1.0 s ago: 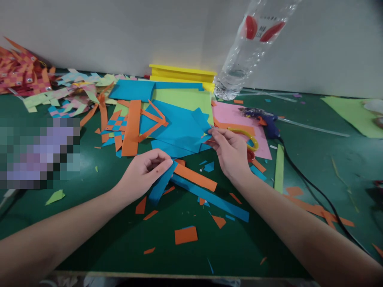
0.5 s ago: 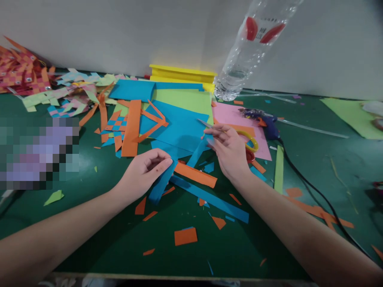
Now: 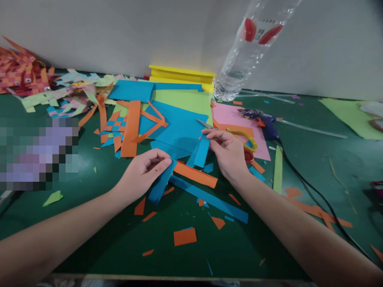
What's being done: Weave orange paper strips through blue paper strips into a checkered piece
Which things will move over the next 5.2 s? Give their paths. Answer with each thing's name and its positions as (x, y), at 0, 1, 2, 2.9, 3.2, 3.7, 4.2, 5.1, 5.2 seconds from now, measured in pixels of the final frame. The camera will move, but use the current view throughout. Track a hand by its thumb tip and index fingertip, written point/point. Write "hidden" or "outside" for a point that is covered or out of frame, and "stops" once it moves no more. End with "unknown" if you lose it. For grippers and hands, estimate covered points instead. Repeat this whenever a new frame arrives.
orange and blue interlocked paper strips: (184, 171) (183, 172) (184, 171) (182, 168) (182, 168) (181, 165) (177, 156) (177, 149) (177, 148)
folded blue paper strip: (202, 151) (202, 154) (196, 154) (189, 164) (189, 168) (194, 175) (192, 173) (189, 166) (189, 165)
left hand: (171, 159)/(170, 166) (172, 160)/(169, 167) (172, 160)/(170, 166) (170, 158)/(167, 165) (170, 157)/(167, 165) (168, 155)/(166, 164) (161, 148)/(159, 156) (161, 149)/(158, 153) (161, 149)/(158, 153)
right hand: (207, 141)/(207, 139) (206, 139)/(208, 140) (203, 145)/(202, 146) (197, 152)/(193, 149) (196, 155)/(191, 147) (194, 154)/(188, 141) (203, 147)/(191, 143) (193, 157)/(185, 154) (191, 158)/(185, 155)

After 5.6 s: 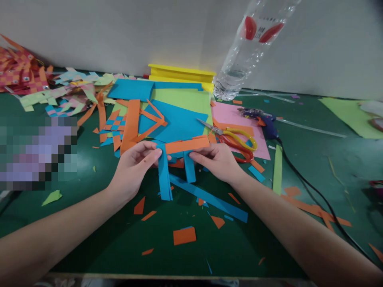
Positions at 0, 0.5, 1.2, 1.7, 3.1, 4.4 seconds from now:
orange and blue interlocked paper strips: (177, 147) (182, 151) (185, 158) (185, 158) (184, 161) (182, 163)
folded blue paper strip: (190, 165) (187, 171) (181, 177) (181, 181) (177, 182) (178, 188)
left hand: (162, 149)/(158, 153) (165, 155)/(161, 157) (167, 160)/(165, 161) (166, 159)/(163, 162) (168, 161)/(165, 159) (165, 160)/(174, 158)
right hand: (189, 155)/(185, 156) (185, 160)/(179, 158) (181, 168)/(178, 170) (180, 170)/(184, 178) (186, 161)/(189, 171) (184, 163)/(189, 173)

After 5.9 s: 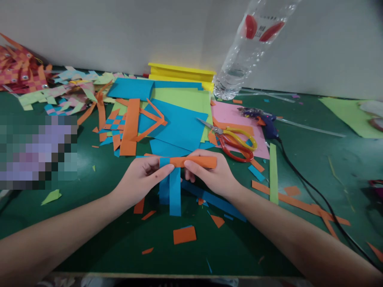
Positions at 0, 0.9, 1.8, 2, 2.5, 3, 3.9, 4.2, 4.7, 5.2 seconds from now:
orange and blue interlocked paper strips: (182, 162) (181, 161) (173, 151) (170, 148) stops
folded blue paper strip: (175, 189) (172, 189) (166, 182) (164, 179) (164, 180) stops
left hand: (173, 166)/(169, 177) (175, 166)/(174, 176) (166, 157)/(166, 165) (164, 154)/(165, 160) stops
right hand: (184, 162)/(187, 169) (188, 158)/(188, 169) (204, 142)/(200, 160) (190, 156)/(187, 161) (176, 175)/(168, 173) (177, 173)/(168, 165) (190, 152)/(190, 133) (196, 148)/(194, 138) (197, 148)/(201, 143) (198, 146)/(196, 138)

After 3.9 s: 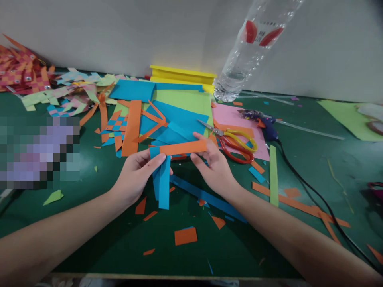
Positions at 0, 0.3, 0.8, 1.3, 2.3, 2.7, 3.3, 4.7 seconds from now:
folded blue paper strip: (183, 133) (183, 136) (183, 135) (187, 134) (204, 129) (197, 126) (202, 128) (203, 122)
right hand: (192, 153)/(191, 134) (197, 150)/(196, 139) (198, 150)/(202, 145) (199, 147)/(198, 140) (200, 144)/(203, 153) (213, 138)/(197, 153) (202, 143)/(198, 160) (199, 146)/(193, 143)

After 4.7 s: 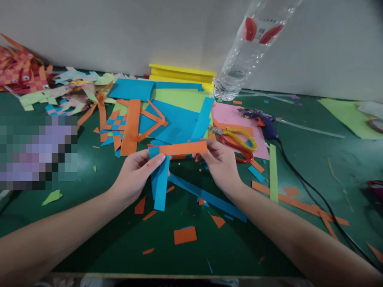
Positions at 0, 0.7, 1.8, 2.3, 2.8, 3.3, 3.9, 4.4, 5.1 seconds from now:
orange and blue interlocked paper strips: (172, 150) (172, 150) (178, 159) (172, 153) (173, 154) (172, 154) (173, 156) (171, 155) (170, 154)
folded blue paper strip: (162, 182) (161, 183) (168, 188) (164, 178) (163, 178) (162, 178) (162, 180) (160, 180) (159, 180)
folded blue paper strip: (202, 121) (211, 128) (206, 138) (205, 138) (202, 140) stops
left hand: (165, 155)/(164, 163) (165, 155)/(162, 164) (172, 163)/(168, 173) (169, 157)/(167, 165) (169, 156)/(166, 168) (168, 156)/(165, 167) (169, 158)/(166, 169) (167, 157)/(163, 168) (167, 156)/(161, 167)
right hand: (198, 145)/(192, 142) (203, 142)/(203, 136) (202, 142)/(218, 117) (204, 139)/(203, 136) (202, 141)/(201, 139) (201, 142)/(199, 139) (202, 143)/(199, 140) (202, 140)/(201, 137) (201, 140)/(199, 139)

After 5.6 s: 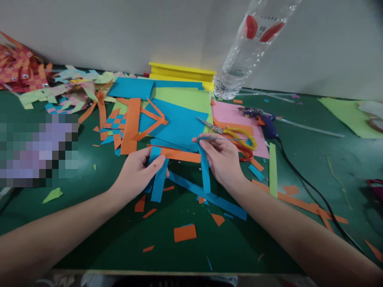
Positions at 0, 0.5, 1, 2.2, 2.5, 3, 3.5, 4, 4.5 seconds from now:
folded blue paper strip: (201, 141) (202, 145) (203, 144) (199, 149) (198, 143) (197, 143) (198, 143) (198, 143) (196, 147)
right hand: (200, 140)/(198, 138) (198, 144)/(197, 140) (202, 142)/(199, 138) (193, 147)/(192, 145) (197, 143)/(197, 140) (196, 143)/(195, 141) (196, 142)/(195, 140) (197, 142)/(196, 140) (193, 145)/(191, 144)

